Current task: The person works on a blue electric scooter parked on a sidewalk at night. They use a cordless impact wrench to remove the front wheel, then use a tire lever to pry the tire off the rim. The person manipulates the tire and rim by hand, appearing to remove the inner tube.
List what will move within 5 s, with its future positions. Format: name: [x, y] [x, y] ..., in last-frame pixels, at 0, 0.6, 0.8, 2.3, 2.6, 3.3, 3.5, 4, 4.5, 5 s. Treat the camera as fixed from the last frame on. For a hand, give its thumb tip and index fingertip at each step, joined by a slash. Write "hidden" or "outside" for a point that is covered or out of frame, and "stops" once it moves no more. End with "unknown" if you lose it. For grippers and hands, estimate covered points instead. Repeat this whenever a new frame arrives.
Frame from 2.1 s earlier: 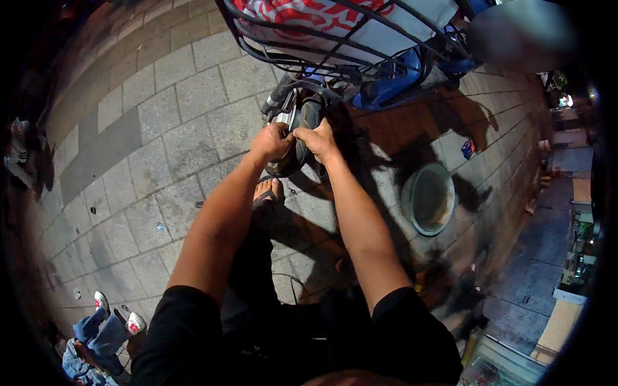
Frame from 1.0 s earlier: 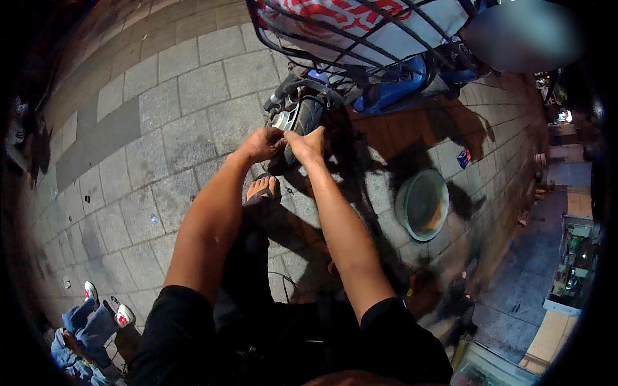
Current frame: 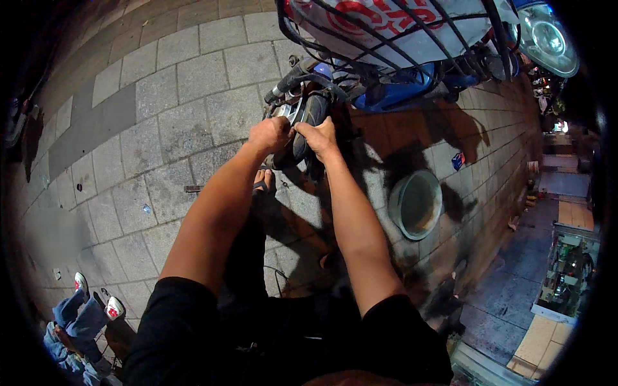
scooter front wheel with black tire: [304, 118] [317, 128] [329, 124] [293, 130] [294, 130] [284, 131] [279, 133] [322, 135] [307, 136] [306, 143]
left hand: [293, 130]/[283, 128] [279, 138]/[273, 136] [281, 136]/[273, 137] [410, 214]/[411, 198] [407, 210]/[409, 192] [409, 225]/[411, 210] [407, 225]/[408, 207] [349, 215]/[356, 198] [297, 222]/[306, 211] [300, 233]/[305, 223]
right hand: [298, 126]/[311, 115] [295, 124]/[305, 115] [293, 124]/[301, 120] [292, 137]/[306, 127] [293, 138]/[300, 125] [283, 152]/[298, 150] [285, 149]/[298, 151] [303, 238]/[310, 230] [358, 305]/[358, 293] [352, 324]/[349, 323]

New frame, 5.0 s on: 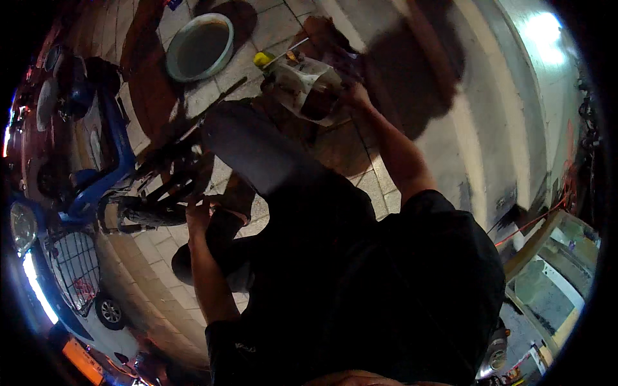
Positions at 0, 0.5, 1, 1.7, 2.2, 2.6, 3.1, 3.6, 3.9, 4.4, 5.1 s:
scooter front wheel with black tire: [154, 212] [148, 211] [159, 218] [159, 218] [159, 218] [159, 218] [152, 217] [150, 215] [156, 226] [153, 216] [156, 213]
small metal socket: hidden hidden hidden hidden [200, 30] [176, 90] [161, 156] [157, 158] [158, 156] [160, 154] [168, 147]
left hand: [207, 199]/[203, 193] [175, 210]/[170, 203] [210, 215]/[199, 209] [227, 201]/[217, 191] [216, 206]/[201, 196] [197, 217]/[185, 207] [167, 217]/[160, 226] [169, 211]/[159, 230] [176, 228]/[167, 242] [171, 208]/[171, 219] [171, 199]/[172, 214]
right hand: [337, 86]/[343, 84] [312, 100]/[317, 98] [313, 94]/[318, 95] [304, 74]/[307, 80] [185, 22]/[190, 29] [169, 114]/[170, 99] [159, 162]/[158, 153] [157, 162]/[158, 154] [157, 162]/[159, 154] [158, 159]/[161, 151] [167, 156]/[167, 148]

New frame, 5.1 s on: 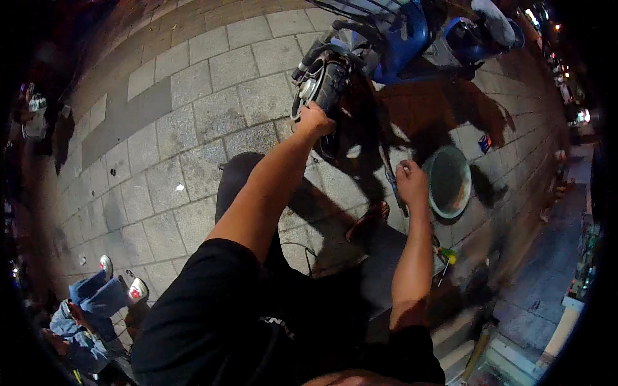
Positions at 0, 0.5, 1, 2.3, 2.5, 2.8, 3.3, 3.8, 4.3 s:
small metal socket: [405, 168] [399, 171] [393, 175] [393, 172] [392, 173] hidden hidden hidden hidden
left hand: [332, 122]/[308, 108] [390, 189]/[392, 172] [364, 194]/[367, 186] [353, 198]/[354, 184] [349, 196]/[353, 184] [351, 201]/[353, 188] [347, 206]/[355, 195] [342, 193]/[343, 182] [312, 155]/[328, 148]
right hand: [399, 165]/[402, 162] [399, 175]/[398, 173] [390, 175]/[395, 173] [388, 175]/[394, 171] [388, 175]/[395, 169] [377, 191]/[382, 185] [381, 205]/[384, 196] [392, 209]/[395, 197] [393, 204]/[391, 200]

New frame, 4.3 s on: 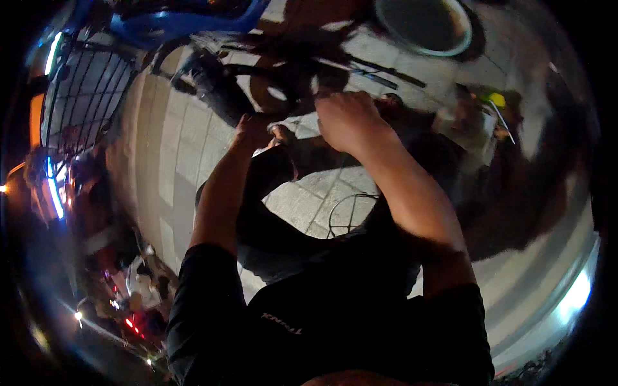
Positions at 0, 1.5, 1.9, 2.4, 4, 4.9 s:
scooter front wheel with black tire: [222, 92] [230, 107] hidden hidden hidden hidden
left hand: [275, 133]/[281, 115] [326, 137]/[325, 123] [374, 72]/[354, 53] [590, 139]/[578, 101] unknown
right hand: [331, 119]/[331, 115] [373, 189]/[387, 179] [485, 319]/[489, 308] [518, 369]/[514, 362] unknown

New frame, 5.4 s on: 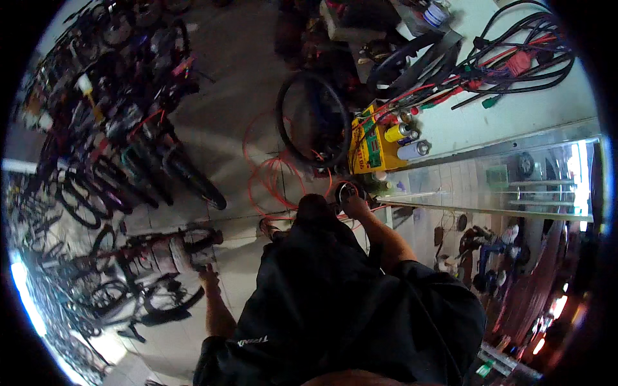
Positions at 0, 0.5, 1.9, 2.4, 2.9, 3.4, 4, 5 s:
orange cordless impact wrench: hidden hidden hidden hidden hidden hidden [341, 101] [326, 215]
thin black bicycle tire: [314, 121] [319, 119] [320, 85] [336, 101] [328, 82] [328, 82] [328, 82] hidden
left hand: [207, 262]/[209, 260] [192, 190]/[187, 186] [264, 92]/[262, 93] [267, 97]/[265, 98] [267, 98]/[266, 100] [261, 99]/[259, 100] [274, 93]/[275, 91] [348, 182]/[350, 197]
right hand: [344, 205]/[350, 206] [341, 158]/[347, 151] [344, 143]/[346, 139] [361, 157]/[367, 157] [348, 138]/[351, 130] [357, 92]/[365, 90] [328, 116]/[336, 117] [321, 219]/[334, 216]

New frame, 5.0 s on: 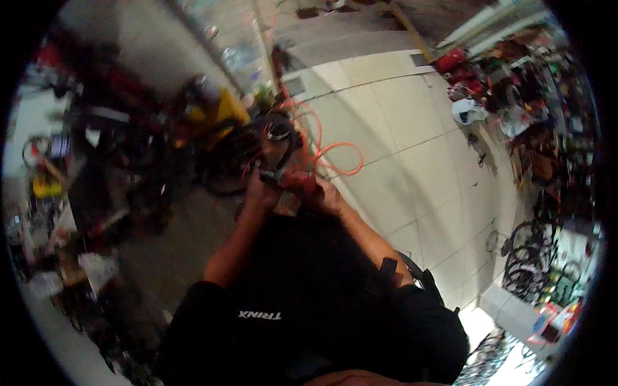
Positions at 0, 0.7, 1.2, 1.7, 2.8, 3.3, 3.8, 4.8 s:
orange cordless impact wrench: [295, 183] [369, 101] [386, 13] outside outside outside outside outside
small metal socket: [265, 175] [359, 73] outside outside outside outside outside hidden
left hand: [255, 163]/[271, 156] [352, 58]/[361, 68] outside outside outside outside outside outside
right hand: [299, 193]/[292, 181] [365, 114]/[367, 102] [381, 21]/[382, 12] outside outside outside outside outside

